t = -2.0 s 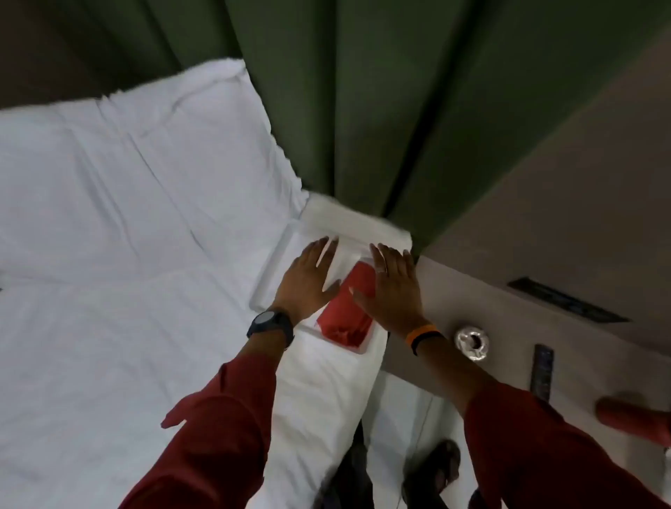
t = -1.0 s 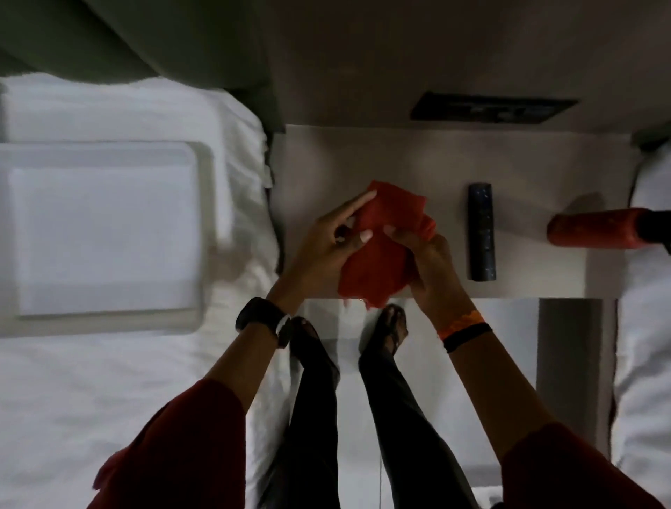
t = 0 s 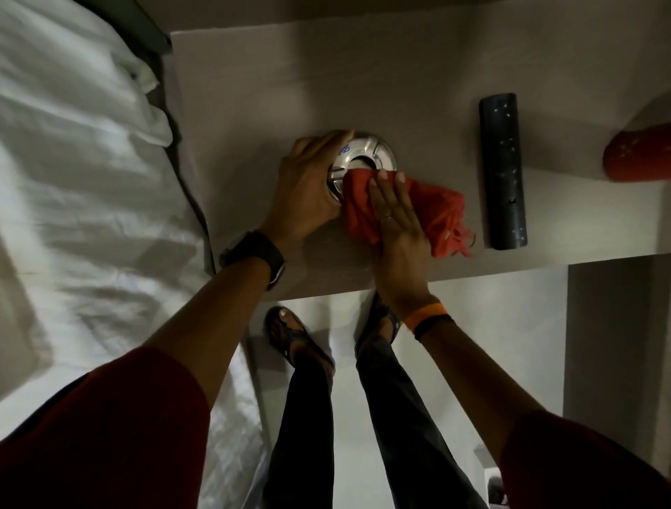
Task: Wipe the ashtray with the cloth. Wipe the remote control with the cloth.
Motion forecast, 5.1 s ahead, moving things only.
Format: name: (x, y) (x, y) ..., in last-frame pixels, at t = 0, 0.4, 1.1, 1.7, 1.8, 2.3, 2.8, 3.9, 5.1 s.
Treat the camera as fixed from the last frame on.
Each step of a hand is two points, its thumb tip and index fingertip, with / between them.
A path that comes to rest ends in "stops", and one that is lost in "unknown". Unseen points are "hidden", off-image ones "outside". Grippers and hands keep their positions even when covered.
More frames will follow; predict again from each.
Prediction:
red cloth: (407, 211) (407, 221) (407, 194) (404, 241) (404, 239) (403, 196) (398, 218) (326, 273) (576, 256)
round metal ashtray: (362, 168) (359, 170) (353, 203) (359, 192) (356, 185) (352, 203) (358, 174) (319, 130) (353, 185)
left hand: (357, 193)/(345, 134) (351, 189)/(334, 139) (364, 223)/(349, 162) (354, 216)/(331, 162) (352, 214)/(328, 157) (363, 221)/(352, 151) (353, 212)/(339, 144) (325, 179)/(304, 92) (460, 208)/(451, 179)
right hand: (369, 227)/(379, 184) (374, 238)/(376, 197) (374, 213)/(380, 175) (375, 257)/(375, 225) (389, 254)/(382, 229) (373, 218)/(377, 181) (371, 236)/(372, 201) (333, 317)/(295, 308) (615, 233)/(609, 214)

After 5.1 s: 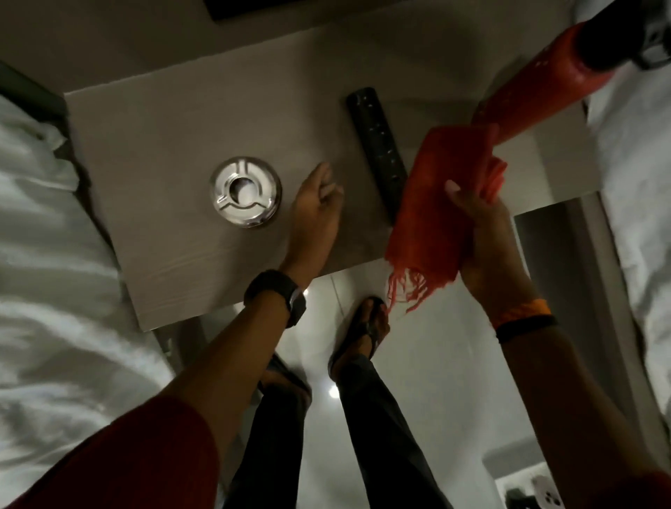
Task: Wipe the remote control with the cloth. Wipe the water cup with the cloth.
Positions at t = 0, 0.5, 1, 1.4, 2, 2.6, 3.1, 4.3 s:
red cloth: (440, 208) (402, 157) (368, 113) (364, 188) (443, 213) (420, 158) (394, 259) (542, 14)
black remote control: (380, 153) (379, 140) (376, 185) (350, 165) (351, 144) (351, 149) (351, 151) (372, 150)
red water bottle with black lid: (556, 76) (556, 76) (556, 76) (556, 76) (556, 76) (556, 76) (556, 76) (510, 14)
left hand: (339, 190)/(330, 168) (372, 128)/(381, 126) (367, 161)/(379, 150) (339, 156)/(373, 165) (355, 147)/(333, 129) (354, 150)/(331, 132) (356, 156)/(331, 138) (552, 6)/outside

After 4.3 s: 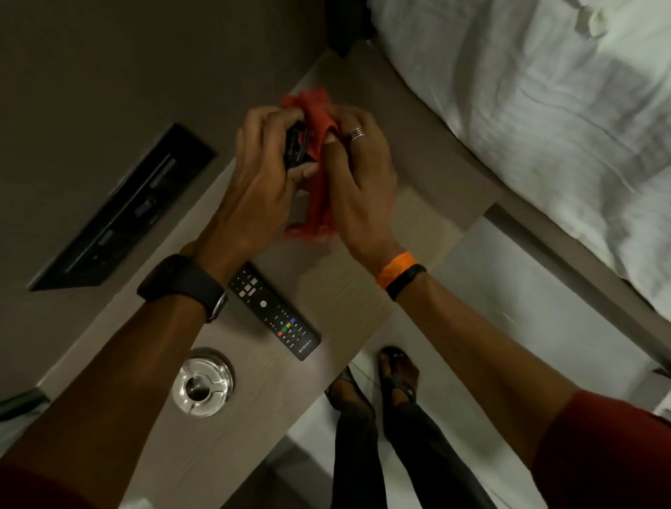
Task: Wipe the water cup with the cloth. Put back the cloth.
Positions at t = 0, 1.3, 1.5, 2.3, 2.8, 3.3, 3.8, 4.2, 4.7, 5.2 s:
red cloth: (317, 163) (383, 134) (383, 130) (359, 145) (376, 136) (401, 167) (371, 258) (426, 281) (425, 349) (145, 500)
red water bottle with black lid: (304, 152) (336, 125) (345, 130) (325, 161) (329, 142) (299, 106) (334, 114) (357, 168) (345, 170) (345, 170)
left hand: (316, 162)/(305, 127) (312, 134)/(276, 83) (330, 135)/(306, 90) (286, 129)/(283, 149) (289, 110)/(291, 131) (293, 73)/(254, 50) (338, 75)/(302, 40) (382, 129)/(345, 96) (312, 262)/(300, 253) outside/(82, 459)
right hand: (333, 138)/(322, 126) (382, 82)/(387, 118) (375, 82)/(375, 104) (371, 160)/(368, 131) (351, 181)/(350, 142) (369, 186)/(380, 163) (373, 300)/(344, 279) (426, 304)/(410, 296) (452, 317)/(427, 315) (153, 493)/(150, 436)

